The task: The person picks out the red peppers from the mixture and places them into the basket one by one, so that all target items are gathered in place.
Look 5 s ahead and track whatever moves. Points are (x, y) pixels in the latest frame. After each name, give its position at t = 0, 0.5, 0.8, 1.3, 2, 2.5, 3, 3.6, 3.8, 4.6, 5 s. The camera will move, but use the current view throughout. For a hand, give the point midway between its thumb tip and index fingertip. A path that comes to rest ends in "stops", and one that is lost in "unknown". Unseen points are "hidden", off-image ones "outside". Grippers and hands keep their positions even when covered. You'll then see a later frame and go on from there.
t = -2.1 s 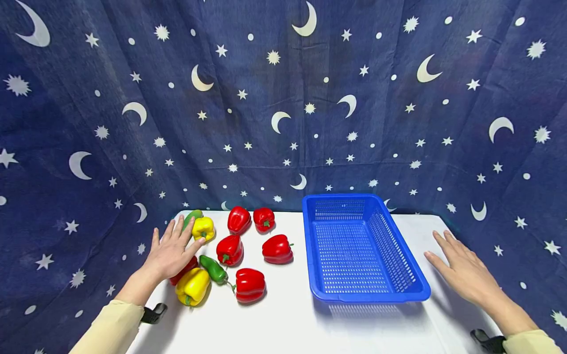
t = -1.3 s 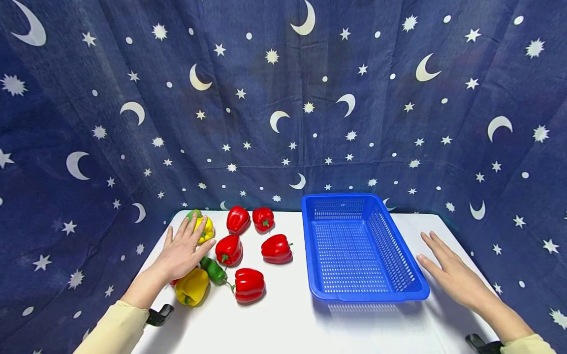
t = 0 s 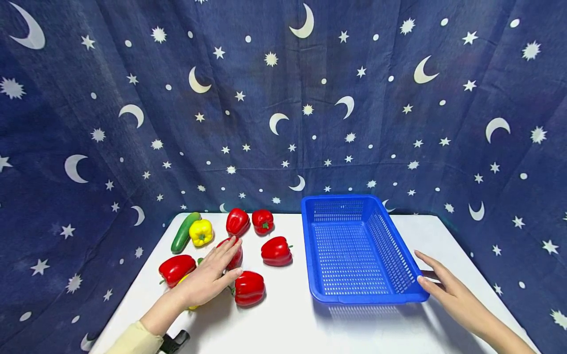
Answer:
left hand: (242, 257) (253, 262) (261, 263) (271, 259) (270, 239) (280, 239) (282, 243) (281, 246) (280, 245) (281, 250) (283, 252)
right hand: (420, 266) (422, 276) (418, 284) (421, 289) stops

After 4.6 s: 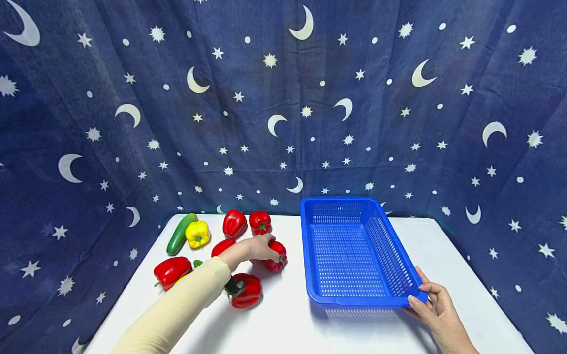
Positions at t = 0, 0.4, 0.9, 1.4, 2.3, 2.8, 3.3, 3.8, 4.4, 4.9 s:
red bell pepper: (274, 256) (274, 256) (273, 256) (273, 255) (273, 256) (273, 256) (273, 243) (295, 220) (333, 219) (354, 213)
left hand: (278, 252) (280, 254) (278, 256) (277, 256) (275, 255) (275, 255) (274, 240) (297, 216) (335, 214) (357, 210)

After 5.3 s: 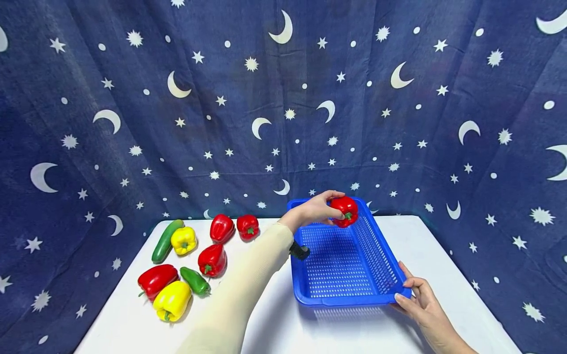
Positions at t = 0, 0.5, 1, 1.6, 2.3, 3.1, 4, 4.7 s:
red bell pepper: (344, 211) (348, 221) (349, 229) (348, 235) (346, 231) stops
left hand: (348, 209) (353, 218) (354, 227) (352, 232) (350, 229) (345, 221) (344, 207) (333, 201)

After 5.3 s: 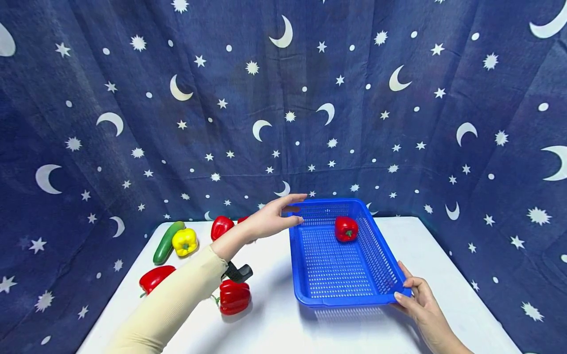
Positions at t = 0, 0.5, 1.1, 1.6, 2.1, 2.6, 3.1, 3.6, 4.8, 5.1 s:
red bell pepper: (235, 297) (235, 297) (235, 297) (235, 297) (235, 297) (245, 289) (253, 281) stops
left hand: (307, 208) (279, 235) (243, 281) (236, 288) (236, 292) (247, 282) (256, 275) (246, 274) (253, 279) (253, 280)

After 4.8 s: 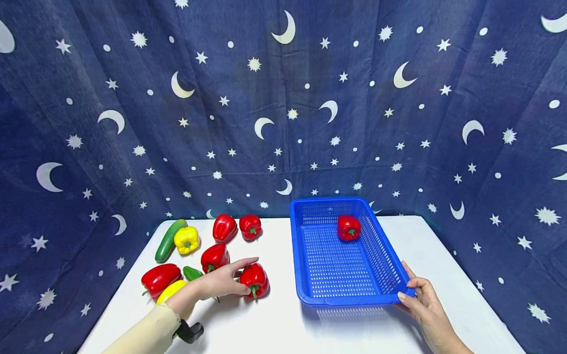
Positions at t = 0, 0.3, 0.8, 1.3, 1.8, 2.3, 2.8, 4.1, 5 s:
red bell pepper: (254, 280) (254, 280) (254, 280) (254, 281) (254, 281) (253, 280) (253, 271) (275, 230) (297, 222)
left hand: (255, 278) (255, 279) (255, 279) (255, 279) (255, 277) (255, 277) (255, 268) (276, 227) (299, 218)

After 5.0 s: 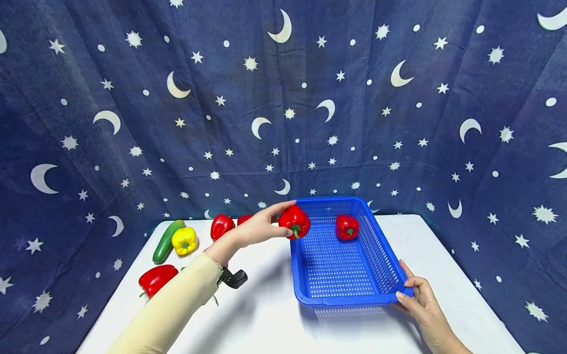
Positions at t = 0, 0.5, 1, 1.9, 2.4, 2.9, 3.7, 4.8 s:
red bell pepper: (294, 222) (307, 217) (316, 212) (326, 208) (323, 216) (323, 221) (323, 230) (323, 228)
left hand: (296, 218) (310, 213) (320, 208) (330, 205) (328, 214) (329, 221) (328, 228) (325, 226)

